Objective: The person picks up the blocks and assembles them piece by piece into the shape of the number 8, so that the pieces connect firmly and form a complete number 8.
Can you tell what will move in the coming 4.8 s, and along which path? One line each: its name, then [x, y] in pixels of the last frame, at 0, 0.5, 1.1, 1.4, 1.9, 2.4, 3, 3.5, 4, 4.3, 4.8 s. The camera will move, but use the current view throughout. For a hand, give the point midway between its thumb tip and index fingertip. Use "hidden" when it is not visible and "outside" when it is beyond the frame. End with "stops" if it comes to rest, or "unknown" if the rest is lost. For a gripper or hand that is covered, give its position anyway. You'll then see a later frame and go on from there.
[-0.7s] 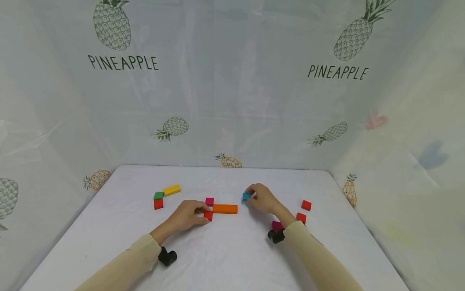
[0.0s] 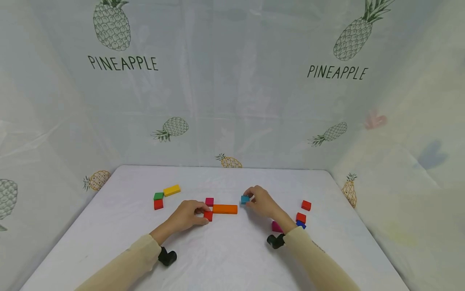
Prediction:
right hand: [246, 203] [244, 204] [243, 205] [242, 205] [242, 206] [242, 206] [242, 206] [248, 204] [276, 205] [293, 211] [307, 219]

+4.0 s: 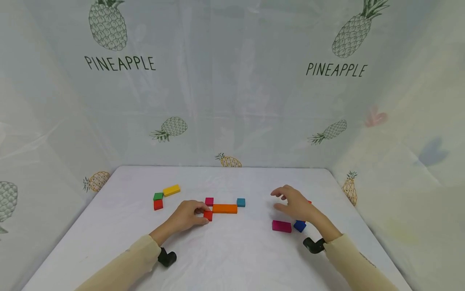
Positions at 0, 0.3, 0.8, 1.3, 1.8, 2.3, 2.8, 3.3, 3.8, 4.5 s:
red cube block: [301, 216] [301, 216] [301, 216] [301, 216] [301, 216] [301, 216] [302, 214] [293, 211] [272, 212] [254, 215]
right hand: [275, 204] [293, 210] [307, 217] [307, 220] [306, 221] [306, 221] [307, 218] [298, 215] [276, 216] [256, 218]

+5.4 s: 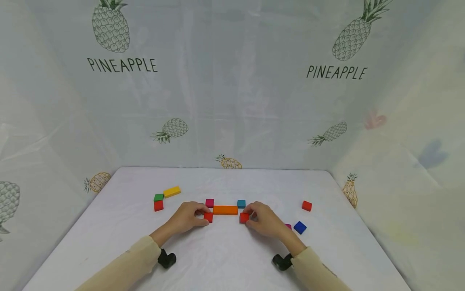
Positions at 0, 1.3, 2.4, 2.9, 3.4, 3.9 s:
right hand: [246, 221] [243, 221] [243, 221] [246, 219] [261, 215] [280, 216]

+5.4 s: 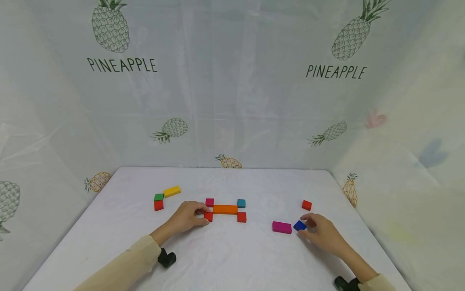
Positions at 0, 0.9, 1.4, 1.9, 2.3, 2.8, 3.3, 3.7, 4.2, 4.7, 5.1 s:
dark blue cube block: [300, 226] [301, 225] [293, 218] [272, 214] [260, 217] [252, 224] [244, 227] [241, 228] stops
right hand: [303, 231] [305, 231] [296, 223] [275, 218] [261, 223] [253, 229] [245, 232] [241, 233] stops

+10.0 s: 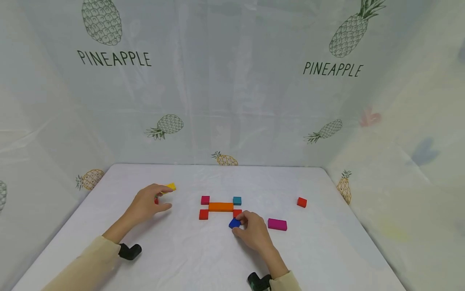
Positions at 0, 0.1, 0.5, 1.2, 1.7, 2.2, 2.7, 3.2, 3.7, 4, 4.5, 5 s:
red cube block: [156, 201] [156, 201] [156, 201] [153, 203] [153, 204] [155, 207] [159, 208] [166, 211] [174, 215] [180, 215] [187, 218] [196, 221]
left hand: [169, 201] [166, 200] [153, 204] [152, 208] [152, 209] [154, 211] [159, 213] [167, 215] [175, 219] [181, 219] [189, 222] [199, 224]

